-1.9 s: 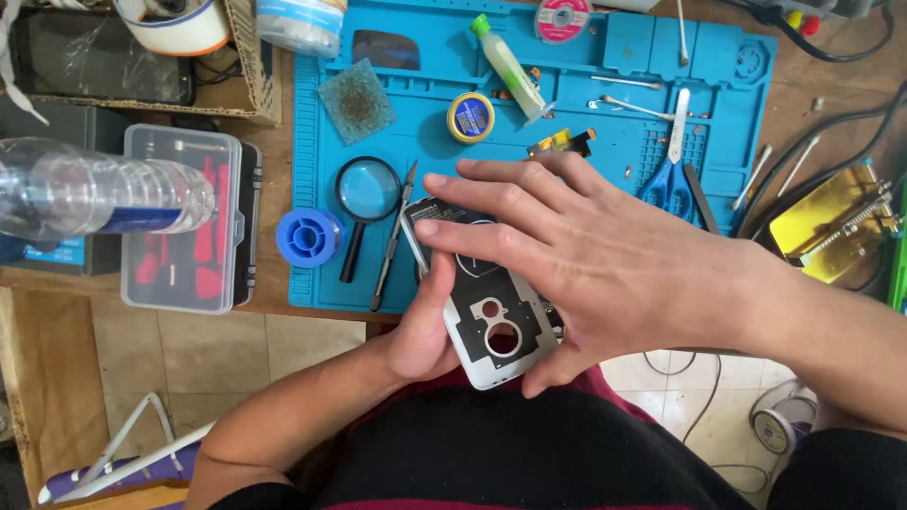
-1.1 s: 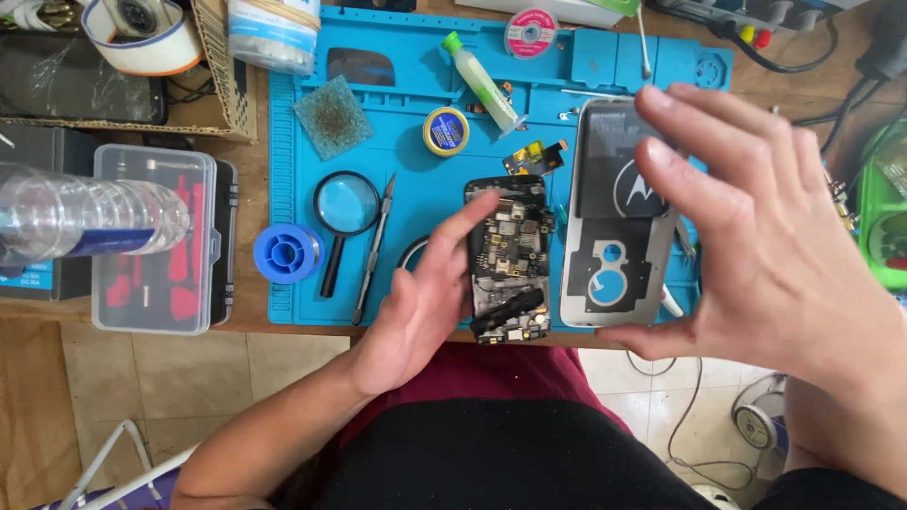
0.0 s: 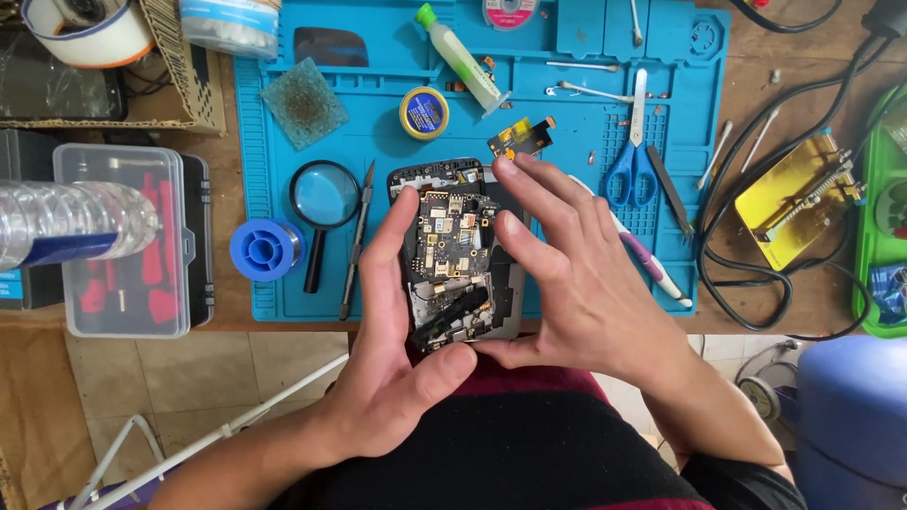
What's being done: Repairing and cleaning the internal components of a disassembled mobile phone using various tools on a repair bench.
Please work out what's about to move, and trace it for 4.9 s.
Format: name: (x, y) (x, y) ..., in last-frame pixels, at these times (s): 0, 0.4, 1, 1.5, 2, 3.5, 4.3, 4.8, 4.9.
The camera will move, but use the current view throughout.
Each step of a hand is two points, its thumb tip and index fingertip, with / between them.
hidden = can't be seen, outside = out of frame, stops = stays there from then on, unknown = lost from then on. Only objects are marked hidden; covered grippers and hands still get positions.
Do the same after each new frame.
opened phone with exposed circuit board: (444, 255) (459, 265) (458, 274) (376, 297) (381, 304) (402, 291) (324, 223) (368, 227) (383, 227)
silver phone back housing with Motorola logo: (510, 262) (507, 296) hidden hidden hidden hidden hidden hidden hidden
Luna Azul cotton swab tub: (230, 20) (230, 20) (230, 20) (230, 20) (230, 20) outside outside stops
left hand: (457, 350)/(413, 195) (464, 353)/(406, 207) (432, 338)/(396, 199) (289, 250)/(389, 185) (296, 246)/(387, 187) (327, 222)/(420, 164) (213, 209)/(263, 109) (256, 199)/(318, 108) (270, 195)/(336, 110)
right hand: (462, 350)/(499, 221) (457, 357)/(480, 241) (460, 376)/(473, 263) (401, 403)/(356, 294) (273, 164)/outside (513, 6)/outside (362, 359)/(362, 148) (388, 349)/(421, 189) (398, 349)/(426, 185)

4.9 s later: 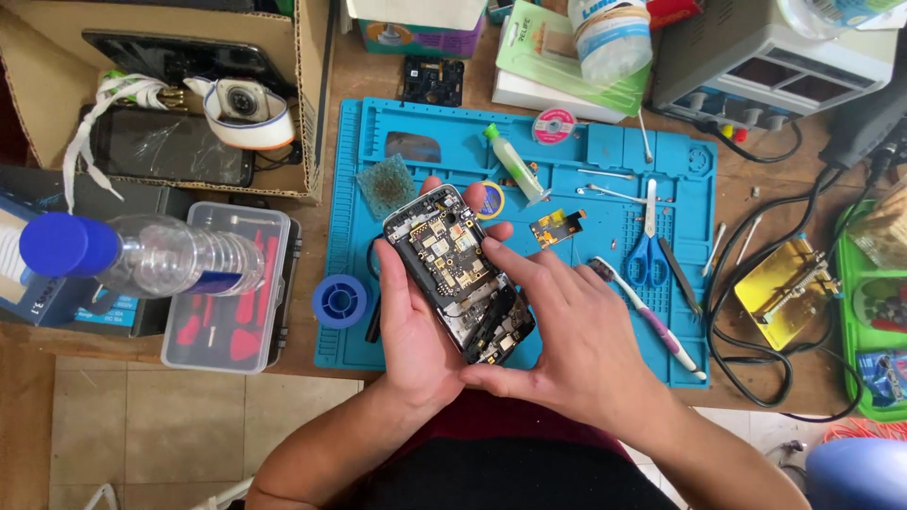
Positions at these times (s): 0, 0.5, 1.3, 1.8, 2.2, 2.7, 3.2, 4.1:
opened phone with exposed circuit board: (459, 276) (493, 272) (537, 271) (538, 276) (527, 269) (508, 271) (474, 149) (470, 108)
left hand: (380, 244)/(434, 187) (421, 235)/(469, 181) (452, 236)/(533, 184) (438, 231)/(534, 207) (421, 243)/(520, 202) (399, 280)/(496, 205) (356, 227)/(338, 134) (383, 184)/(377, 162)
right hand: (462, 380)/(492, 247) (483, 381)/(548, 245) (537, 361)/(603, 244) (546, 362)/(594, 251) (545, 356)/(579, 259) (554, 330)/(560, 234) (527, 228)/(546, 118) (513, 169)/(530, 81)

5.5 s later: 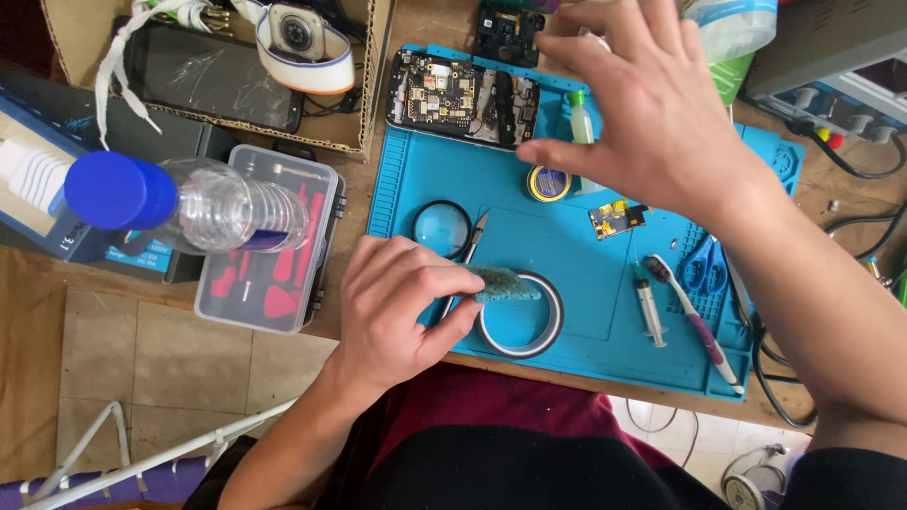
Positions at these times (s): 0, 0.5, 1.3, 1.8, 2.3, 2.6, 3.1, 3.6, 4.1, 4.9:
dirty blue square sponge: (499, 285) (523, 331) (517, 312) (515, 314) (518, 314) (517, 313) (523, 315) (505, 296) (441, 171) (453, 171)
round yellow flux tin with blue label: (548, 181) (544, 177) (549, 191) (551, 195) (566, 98) (559, 108) stops
flux tube with green cap: (582, 135) (582, 135) (582, 135) (582, 135) (582, 135) (612, 176) (621, 154) (631, 130) stops
left hand: (482, 296)/(474, 286) (503, 333)/(506, 331) (494, 319)/(497, 318) (494, 320)/(494, 317) (496, 332)/(492, 317) (495, 331)/(492, 316) (501, 332)/(496, 318) (482, 309)/(469, 298) (480, 330)/(476, 328) (484, 339)/(490, 337)
right hand: (519, 161)/(540, 40) (533, 211)/(556, 145) (543, 224)/(548, 164) (551, 233)/(557, 168) (558, 133)/(581, 73) (548, 141)/(572, 80) (545, 163)/(572, 64) (526, 318)/(536, 289) (460, 153)/(493, 177) (463, 188)/(503, 195)

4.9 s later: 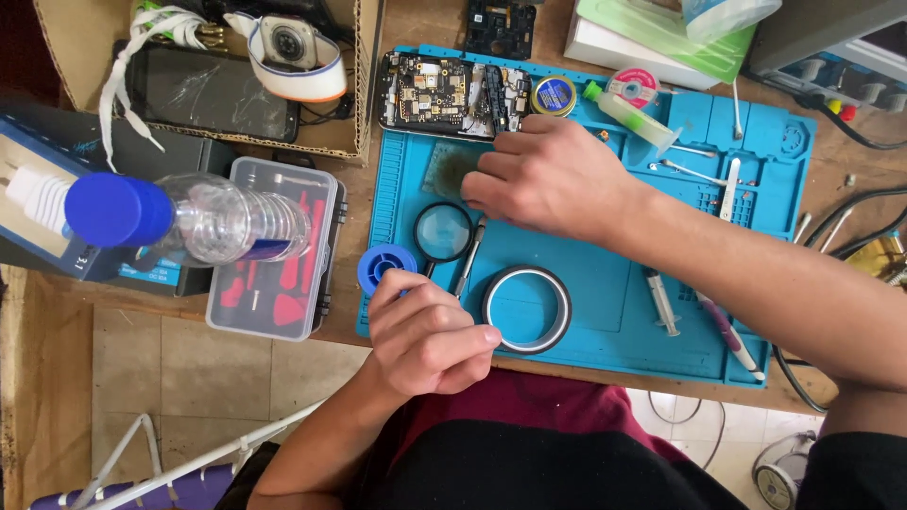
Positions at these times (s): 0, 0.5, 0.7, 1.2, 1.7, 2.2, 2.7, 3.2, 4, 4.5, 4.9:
dirty blue square sponge: (451, 171) (425, 201) (421, 203) (439, 167) (441, 169) (434, 172) (429, 169) (437, 168) stops
metal precision knife: (469, 261) (469, 261) (469, 261) (469, 261) (469, 261) (469, 261) (469, 261) (469, 261) (541, 259) (459, 172) (457, 172)
left hand: (489, 337)/(495, 335) (482, 333)/(497, 333) (485, 331)/(498, 333) (481, 337)/(491, 330) (486, 349)/(495, 330) (485, 349)/(495, 329) (485, 343)/(497, 330) (470, 347)/(476, 340) (411, 380)/(362, 336) (442, 357)/(407, 326) (452, 342)/(433, 320)
right hand: (462, 188)/(503, 192) (458, 192)/(486, 187) (446, 190)/(474, 184) (446, 172)/(463, 186) (452, 157)/(482, 179) (440, 170)/(464, 175) (439, 154)/(474, 176) (463, 241)/(492, 247) (563, 287)/(592, 282) (502, 185)/(523, 187) (499, 176)/(519, 179)

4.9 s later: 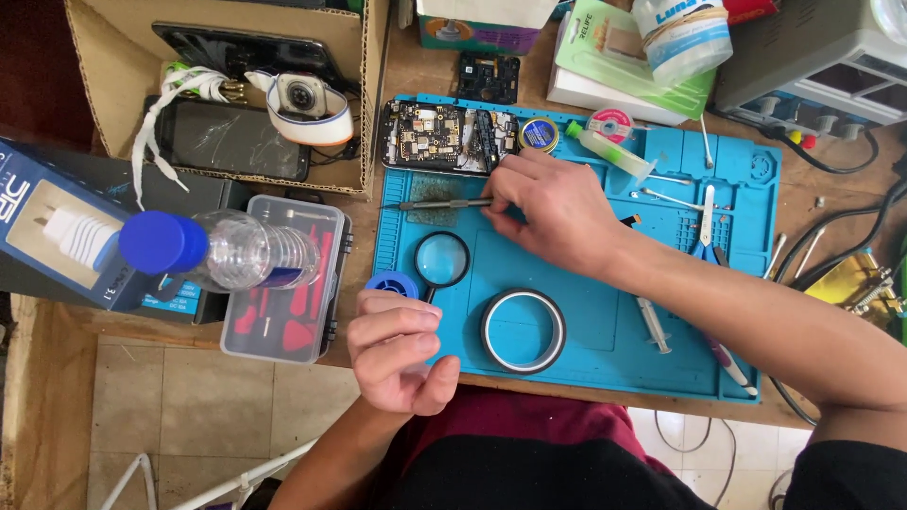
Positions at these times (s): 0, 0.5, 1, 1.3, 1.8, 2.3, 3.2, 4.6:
dark tape roll with white core: (522, 330) (522, 330) (522, 330) (522, 330) (522, 330) (522, 330) (593, 361) (427, 269)
small clear syringe with needle: (652, 322) (652, 322) (652, 322) (652, 322) (652, 322) (652, 322) (660, 300) (552, 263)
left hand: (448, 360)/(430, 340) (459, 359)/(455, 350) (462, 357)/(463, 350) (465, 353)/(468, 347) (461, 370)/(469, 345) (551, 401)/(521, 372) (619, 419)/(592, 397) (471, 303)/(442, 300)
right hand: (489, 206)/(508, 209) (482, 203)/(493, 202) (477, 202)/(487, 200) (472, 206)/(489, 212) (733, 307)/(717, 319) (641, 355)/(673, 359) (652, 331)/(669, 333) (586, 264)/(618, 271)

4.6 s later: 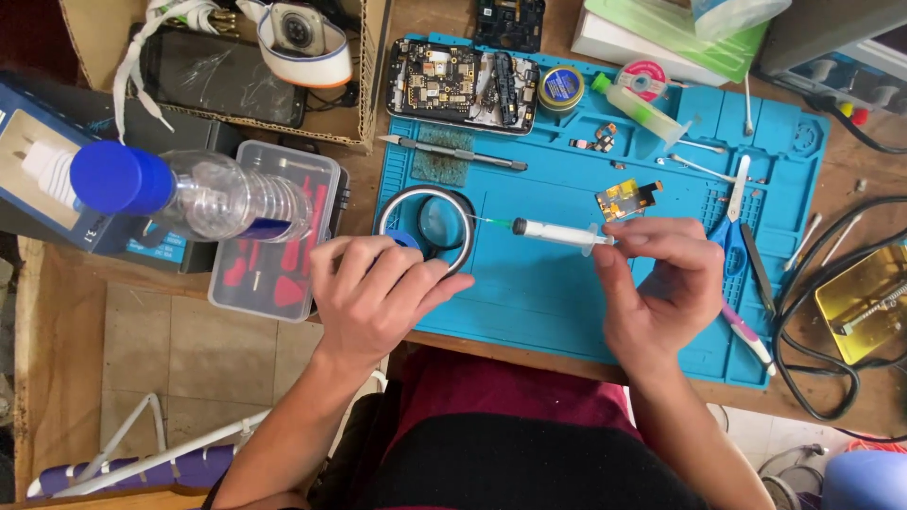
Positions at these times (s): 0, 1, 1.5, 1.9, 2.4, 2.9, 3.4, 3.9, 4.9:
dark tape roll with white core: (424, 232) (409, 222) (419, 220) (425, 223) (443, 218) stops
small clear syringe with needle: (558, 234) (442, 256) (429, 231) (435, 230) (444, 217) (441, 214) (439, 223) (442, 213) (480, 194)
left hand: (468, 271)/(438, 267) (440, 256)/(365, 211) (446, 255)/(365, 214) (453, 259)/(376, 210) (461, 260)/(403, 210) (436, 260)/(395, 214) (408, 265)/(378, 232) (418, 259)/(394, 211) (461, 298)/(441, 279)
right hand: (596, 237)/(630, 246) (462, 291)/(465, 292) (447, 259)/(452, 263) (459, 255)/(463, 259) (476, 243)/(473, 246) (460, 259)/(461, 245) (466, 252)/(457, 261) (467, 261)/(461, 249) (715, 303)/(745, 307)

